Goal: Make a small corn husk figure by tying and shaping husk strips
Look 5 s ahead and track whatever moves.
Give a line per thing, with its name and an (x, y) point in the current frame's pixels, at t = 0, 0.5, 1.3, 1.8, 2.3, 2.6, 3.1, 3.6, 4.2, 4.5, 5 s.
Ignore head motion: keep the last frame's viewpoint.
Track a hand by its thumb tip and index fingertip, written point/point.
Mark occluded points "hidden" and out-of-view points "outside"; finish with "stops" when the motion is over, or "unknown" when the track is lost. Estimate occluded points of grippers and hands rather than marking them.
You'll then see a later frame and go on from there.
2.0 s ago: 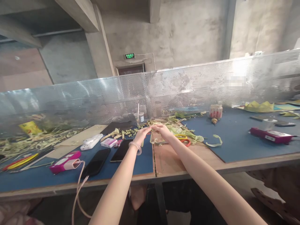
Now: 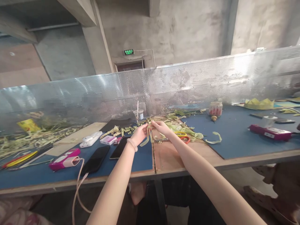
left hand: (148, 125)/(149, 126) (149, 127)/(148, 127) (143, 123)/(144, 122) (144, 123)/(144, 123) (142, 123)/(143, 123) (144, 123)/(144, 123) (146, 125)/(145, 123) (146, 125)/(145, 123) (145, 123)/(146, 123) (147, 124)/(147, 124) (149, 124)/(149, 125)
right hand: (152, 121)/(152, 128) (151, 125)/(153, 128) (145, 130)/(148, 133) (146, 130)/(149, 133) (148, 129)/(150, 133) (152, 126)/(153, 127) (147, 127)/(148, 130) (145, 130)/(146, 133) (150, 122)/(146, 123) (150, 122)/(148, 118) (149, 124)/(150, 116)

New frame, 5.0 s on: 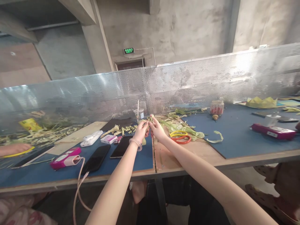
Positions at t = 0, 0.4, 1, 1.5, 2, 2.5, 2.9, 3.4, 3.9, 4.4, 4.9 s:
left hand: (149, 123)/(150, 124) (148, 122)/(148, 124) (147, 123)/(148, 124) (146, 123)/(147, 124) (146, 123)/(147, 124) (147, 122)/(148, 125) (154, 128)/(152, 129) (153, 128)/(153, 128) (152, 128)/(150, 127) (150, 126)/(148, 127) (149, 126)/(148, 123)
right hand: (149, 123)/(150, 115) (151, 121)/(150, 117) (153, 121)/(150, 123) (154, 121)/(150, 123) (154, 121)/(151, 124) (156, 120)/(153, 122) (156, 119)/(154, 120) (154, 121)/(154, 120) (154, 122)/(153, 120) (152, 124)/(152, 123) (151, 130)/(148, 121)

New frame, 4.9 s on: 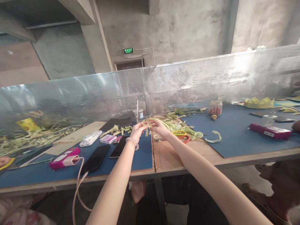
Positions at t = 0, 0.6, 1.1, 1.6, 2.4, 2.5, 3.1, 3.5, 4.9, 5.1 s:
right hand: (150, 130)/(147, 121) (147, 130)/(147, 118) (150, 134)/(144, 119) (146, 132)/(144, 122) (149, 123)/(150, 130) (149, 123)/(150, 130) (150, 122)/(156, 128) (153, 120)/(153, 126) (151, 122)/(155, 128) (151, 122)/(155, 128)

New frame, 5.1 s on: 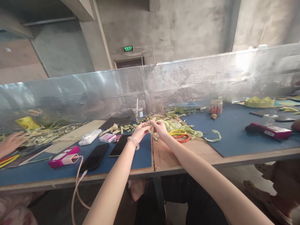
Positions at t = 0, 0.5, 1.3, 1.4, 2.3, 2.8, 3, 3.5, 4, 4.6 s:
right hand: (150, 121)/(155, 127) (154, 118)/(154, 126) (150, 123)/(151, 125) (150, 123)/(151, 126) (149, 125)/(153, 130) (156, 118)/(154, 122) (157, 118)/(156, 120) (153, 120)/(154, 118) (150, 123)/(150, 123) (151, 124)/(150, 123)

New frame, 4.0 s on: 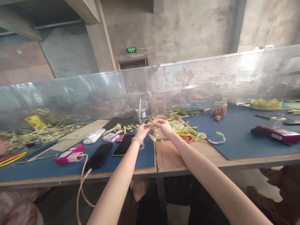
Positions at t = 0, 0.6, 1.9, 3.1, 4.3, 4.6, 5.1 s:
left hand: (153, 126)/(150, 127) (152, 127)/(150, 126) (154, 129)/(150, 126) (146, 123)/(146, 122) (146, 122)/(146, 123) (147, 123)/(147, 124) (141, 123)/(141, 124)
right hand: (153, 124)/(153, 123) (154, 125)/(153, 124) (152, 127)/(151, 126) (159, 117)/(155, 121) (153, 125)/(152, 123) (155, 128)/(153, 125) (157, 128)/(155, 118)

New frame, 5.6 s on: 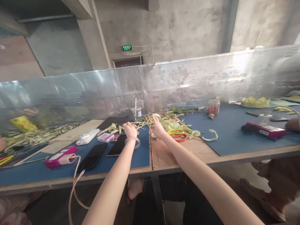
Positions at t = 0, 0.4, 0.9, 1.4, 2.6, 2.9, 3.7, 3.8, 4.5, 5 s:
pale green corn husk figure: (143, 124) (142, 125) (142, 125) (145, 123) (146, 124) (147, 123) (148, 123) (148, 123) (148, 123) (150, 127)
left hand: (129, 122)/(130, 123) (126, 123)/(128, 123) (124, 123)/(126, 122) (137, 120)/(135, 118) (145, 123)/(147, 121) (146, 124)/(147, 121) (146, 124)/(145, 118) (146, 124)/(145, 118) (147, 126)/(146, 118) (148, 133)/(150, 124)
right hand: (153, 128)/(152, 114) (154, 130)/(150, 115) (157, 128)/(149, 117) (155, 126)/(150, 113) (149, 125)/(148, 117) (149, 126)/(148, 117) (151, 129)/(149, 116) (151, 128)/(149, 117) (151, 129)/(150, 116) (157, 135)/(150, 120)

